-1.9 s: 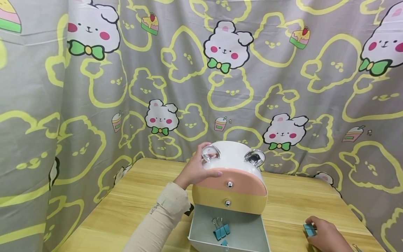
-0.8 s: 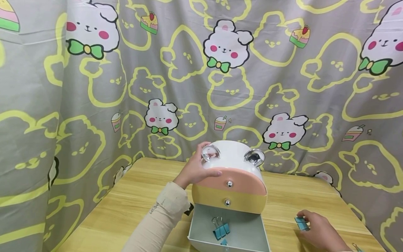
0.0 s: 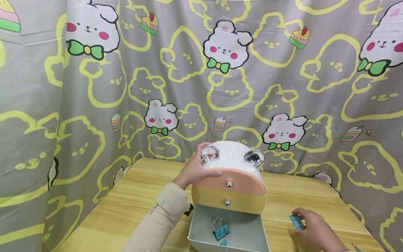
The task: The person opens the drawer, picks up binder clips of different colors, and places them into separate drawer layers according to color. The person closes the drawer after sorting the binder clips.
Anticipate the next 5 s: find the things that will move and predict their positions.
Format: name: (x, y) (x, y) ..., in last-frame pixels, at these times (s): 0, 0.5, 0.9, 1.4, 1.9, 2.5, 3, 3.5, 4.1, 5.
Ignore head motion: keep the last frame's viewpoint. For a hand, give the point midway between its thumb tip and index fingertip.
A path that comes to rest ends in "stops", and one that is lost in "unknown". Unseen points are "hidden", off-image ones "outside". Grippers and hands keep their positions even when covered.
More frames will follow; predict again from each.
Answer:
large teal binder clip: (297, 222) (294, 221) (291, 220) (287, 219) (285, 218) (281, 218) (279, 219) (276, 219) (271, 219) (260, 222)
right hand: (294, 226) (293, 225) (290, 223) (287, 222) (285, 222) (280, 221) (278, 221) (275, 221) (268, 222) (258, 224)

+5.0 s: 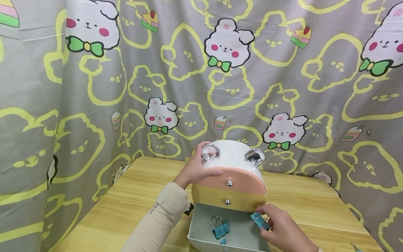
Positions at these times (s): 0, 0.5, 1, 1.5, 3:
large teal binder clip: (260, 221) (257, 221) (251, 226) (249, 229) (222, 228)
right hand: (259, 224) (256, 224) (250, 227) (249, 228) (259, 223)

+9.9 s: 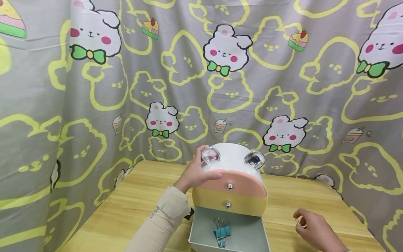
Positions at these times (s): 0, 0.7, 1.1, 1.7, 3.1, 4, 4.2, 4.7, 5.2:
small teal binder clip: (300, 222) (291, 220) (285, 220) (279, 218) (228, 243) stops
left hand: (215, 161) (215, 161) (214, 161) (214, 161) (213, 162) (192, 202) (193, 214) (193, 220) (195, 216)
right hand: (295, 224) (287, 222) (282, 222) (275, 221) (257, 222) (269, 219) (267, 223) (266, 227) (265, 227)

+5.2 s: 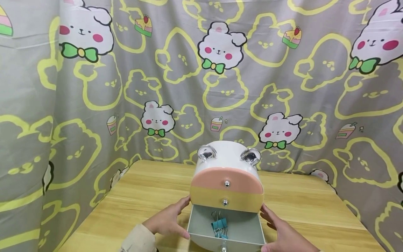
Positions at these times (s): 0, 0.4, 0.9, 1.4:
pale green organizer drawer: (225, 231) (225, 224) (224, 216) (224, 215)
right hand: (262, 223) (258, 219) (258, 216) (259, 215)

